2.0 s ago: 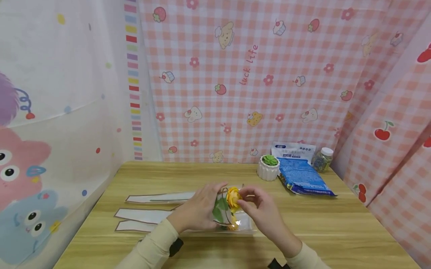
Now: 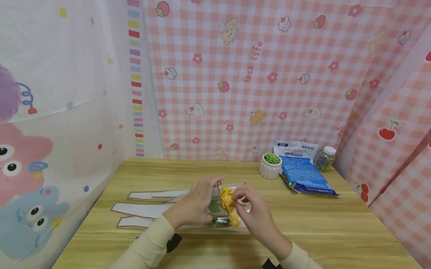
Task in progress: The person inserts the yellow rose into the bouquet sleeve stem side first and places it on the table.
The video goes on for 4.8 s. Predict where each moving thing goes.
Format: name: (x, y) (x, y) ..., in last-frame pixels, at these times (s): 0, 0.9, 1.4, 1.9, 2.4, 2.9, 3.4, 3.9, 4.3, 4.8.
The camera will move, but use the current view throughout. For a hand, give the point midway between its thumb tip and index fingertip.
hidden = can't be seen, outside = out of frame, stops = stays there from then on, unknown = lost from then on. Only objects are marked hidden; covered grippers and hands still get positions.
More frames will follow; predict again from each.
yellow rose with green stem: (226, 199) (221, 198) (219, 201) (215, 199) (224, 176) (223, 165) (223, 166) stops
clear bouquet sleeve: (164, 210) (166, 208) (167, 208) (168, 204) (194, 183) (192, 167) (195, 167) stops
wrapped yellow rose in clear sleeve: (176, 194) (176, 194) (176, 194) (176, 194) (176, 194) (176, 194) (176, 194) (176, 194) (176, 194) (195, 185)
left hand: (216, 195) (219, 194) (224, 191) (221, 188) (197, 175) (180, 167) (165, 166) (164, 173) (166, 173) (157, 194)
right hand: (230, 198) (226, 197) (220, 202) (228, 192) (245, 174) (242, 163) (240, 163) (242, 167) (241, 168) (243, 187)

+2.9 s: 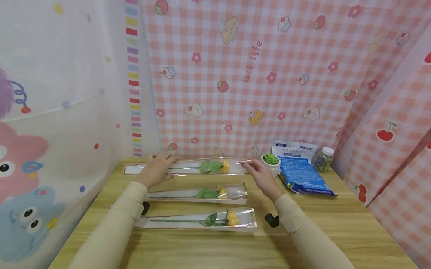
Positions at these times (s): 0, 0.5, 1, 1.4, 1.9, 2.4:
left hand: (178, 167) (163, 166) (162, 174) (164, 173) (155, 194) (159, 190)
right hand: (241, 164) (238, 163) (240, 167) (239, 168) (241, 187) (242, 186)

